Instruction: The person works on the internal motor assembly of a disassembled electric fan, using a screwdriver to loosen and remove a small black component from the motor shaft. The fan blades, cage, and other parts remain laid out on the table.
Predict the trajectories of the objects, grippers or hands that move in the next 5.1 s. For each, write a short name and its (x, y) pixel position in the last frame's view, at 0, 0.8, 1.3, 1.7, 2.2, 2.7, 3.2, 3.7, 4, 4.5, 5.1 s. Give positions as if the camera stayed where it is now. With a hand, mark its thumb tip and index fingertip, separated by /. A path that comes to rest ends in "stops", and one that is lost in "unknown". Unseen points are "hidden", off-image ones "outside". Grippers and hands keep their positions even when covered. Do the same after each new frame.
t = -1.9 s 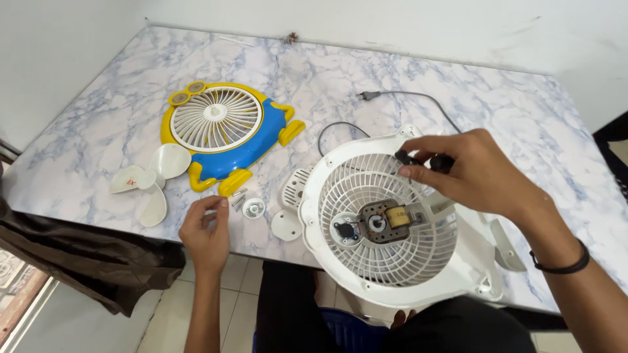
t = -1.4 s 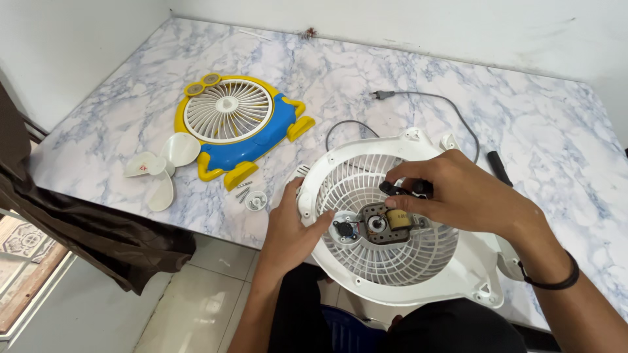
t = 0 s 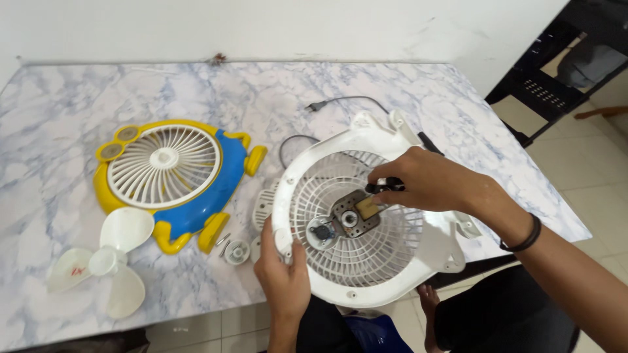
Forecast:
white fan housing with motor: (359, 218) (358, 214) (361, 211) (362, 214) (359, 214) (359, 206) (369, 189) (367, 194) (365, 194) (394, 183) (403, 182)
small black plastic knob: (375, 187) (364, 192) (341, 181) (346, 171) (347, 171) (349, 160) (338, 165) (336, 166) (362, 161) (418, 149) (372, 176)
short black screwdriver: (394, 183) (383, 191) (359, 182) (369, 172) (368, 175) (375, 164) (381, 163) (388, 163) (392, 163) (442, 159) (406, 173)
left hand: (295, 241)/(272, 214) (290, 234)/(268, 205) (290, 231)/(276, 210) (289, 229)/(272, 203) (290, 230)/(269, 215) (294, 242)/(274, 223) (308, 238)/(288, 220) (316, 246)/(289, 228) (310, 243)/(289, 226) (357, 214)/(334, 200) (379, 212)/(351, 190)
right hand: (374, 202)/(370, 185) (371, 205)/(363, 189) (347, 198)/(343, 179) (352, 188)/(349, 169) (351, 186)/(349, 168) (356, 173)/(352, 154) (347, 172)/(341, 161) (345, 173)/(338, 158) (366, 172)/(361, 150) (423, 159)/(414, 141) (382, 193)/(377, 169)

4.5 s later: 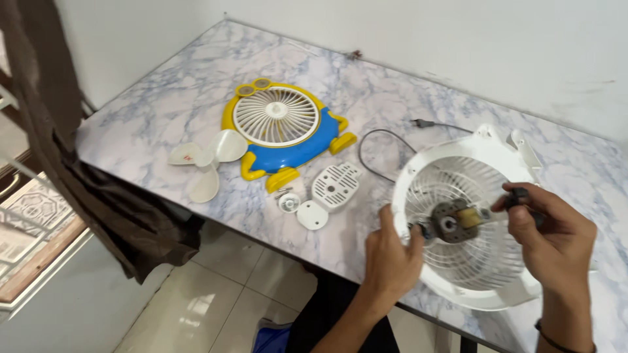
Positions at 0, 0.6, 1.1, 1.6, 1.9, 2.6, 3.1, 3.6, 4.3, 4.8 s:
white fan housing with motor: (469, 222) (481, 227) (481, 227) (481, 227) (481, 227) (481, 209) (480, 217) (488, 190) stops
small black plastic knob: (512, 200) (450, 206) (385, 185) (308, 173) (325, 176) stops
short black screwdriver: (534, 216) (486, 215) (479, 191) (480, 185) (487, 166) (528, 144) (499, 157) (498, 156) (464, 162) (459, 165)
left hand: (416, 227)/(401, 205) (435, 227)/(417, 194) (373, 190)/(370, 179) (305, 177)/(300, 172) (400, 163)/(390, 146) (463, 148)/(467, 135) (473, 156)/(470, 141) (473, 132)/(473, 120) (463, 136)/(461, 128) (468, 132)/(461, 128)
right hand: (511, 206)/(509, 187) (451, 221)/(457, 199) (445, 209)/(450, 186) (452, 191)/(451, 175) (462, 169)/(461, 158) (516, 153)/(515, 133) (491, 161)/(490, 146) (489, 162)/(491, 152) (454, 168)/(455, 159) (453, 174)/(453, 159)

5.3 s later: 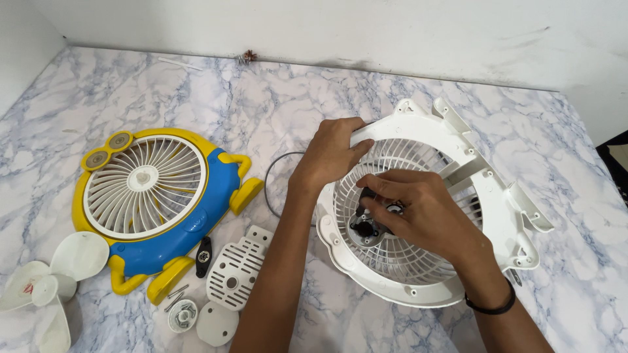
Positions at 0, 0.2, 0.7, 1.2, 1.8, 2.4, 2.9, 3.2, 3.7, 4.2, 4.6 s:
white fan housing with motor: (414, 208) (414, 209) (414, 208) (414, 210) (413, 209) (414, 209) (412, 208) (412, 209) (412, 208) (410, 207) (397, 208)
short black screwdriver: (366, 199) (370, 201) (363, 212) (359, 214) (360, 215) (367, 216) (363, 213) (367, 211) (360, 217) (361, 215) (369, 207)
left hand: (371, 143)/(363, 141) (371, 143)/(363, 140) (368, 143)/(365, 137) (369, 144)/(363, 139) (368, 143)/(361, 138) (368, 144)/(361, 138) (369, 145)/(362, 139) (367, 144)/(360, 139) (366, 144)/(359, 138) (364, 145)/(356, 139) (358, 153)/(355, 138)
right hand: (365, 205)/(360, 188) (361, 209)/(365, 189) (357, 224)/(353, 205) (361, 221)/(345, 205) (357, 222)/(353, 206) (365, 223)/(355, 217) (352, 226)/(341, 199) (360, 223)/(360, 202) (360, 220)/(354, 208) (364, 212)/(351, 203) (368, 212)/(357, 194)

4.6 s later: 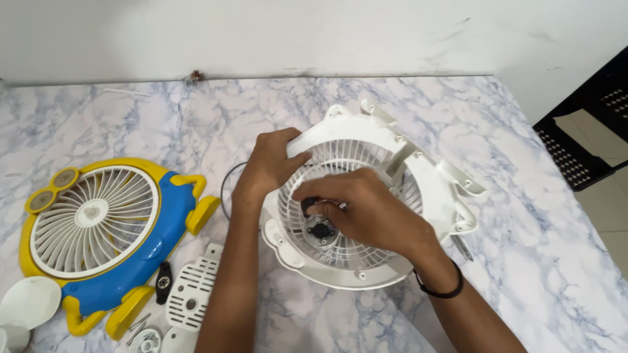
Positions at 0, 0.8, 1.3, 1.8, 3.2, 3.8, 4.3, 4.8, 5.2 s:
long black-handled screwdriver: (460, 245) (460, 245) (460, 245) (460, 245) (505, 167) (321, 205) (319, 211) (319, 219) (321, 213)
left hand: (305, 155)/(301, 140) (292, 158)/(292, 141) (291, 162)/(289, 146) (300, 157)/(296, 142) (304, 153)/(294, 139) (300, 149)/(295, 128) stops
right hand: (310, 211)/(296, 196) (426, 167)/(432, 154) (422, 180)/(437, 179) (444, 190)/(445, 172) (511, 136)/(517, 104) (312, 198)/(303, 177) (305, 204)/(294, 185) (299, 217)/(288, 197) (307, 209)/(299, 185)

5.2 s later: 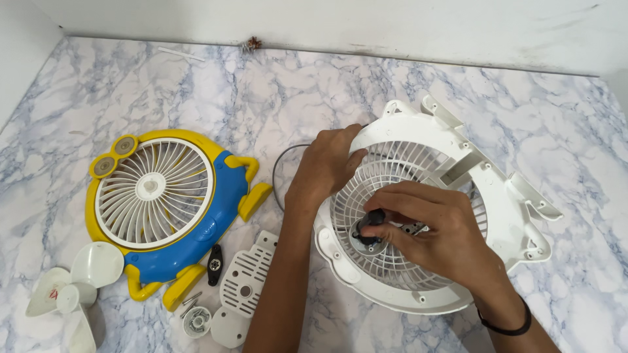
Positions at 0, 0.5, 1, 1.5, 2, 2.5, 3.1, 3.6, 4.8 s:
long black-handled screwdriver: (372, 220) (369, 223) (378, 221) (372, 218) (374, 223) (375, 211) (376, 208) (382, 204) (393, 150)
left hand: (363, 153)/(359, 130) (365, 154)/(361, 133) (366, 154)/(362, 133) (366, 154)/(362, 132) (367, 149)/(365, 126) (361, 132)/(360, 114) (371, 210)/(384, 159) (395, 219)/(394, 173) (384, 126)/(384, 103)
right hand: (372, 231)/(368, 205) (388, 222)/(358, 211) (369, 234)/(365, 211) (380, 220)/(370, 197) (369, 235)/(363, 208) (387, 208)/(369, 189) (390, 201)/(378, 183) (377, 210)/(378, 186) (403, 181)/(388, 184)

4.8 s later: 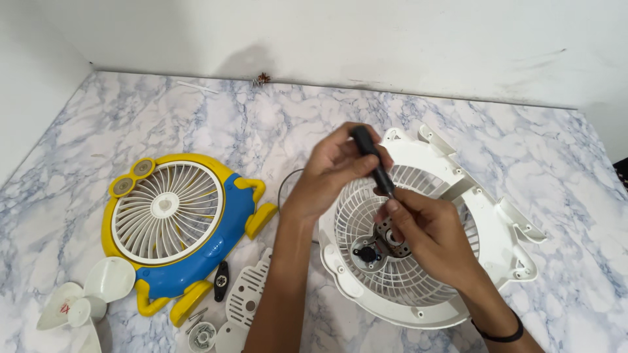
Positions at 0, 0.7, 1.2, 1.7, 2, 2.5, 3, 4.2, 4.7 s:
long black-handled screwdriver: (379, 173) (383, 166) (363, 176) (364, 176) (384, 167) (403, 163) (311, 169) (343, 150) (344, 152)
left hand: (374, 155)/(373, 136) (373, 132)/(381, 124) (340, 122)/(349, 153) (333, 120)/(347, 153) (370, 129)/(372, 134) (397, 139)/(400, 117) (238, 90)/(288, 111) (309, 104)/(315, 99) (309, 102)/(322, 98)
right hand: (393, 204)/(380, 207) (400, 197)/(391, 202) (396, 205)/(382, 226) (388, 212)/(393, 202) (403, 201)/(396, 205) (425, 192)/(414, 200) (380, 228)/(378, 255) (405, 222)/(390, 218) (412, 220)/(396, 217)

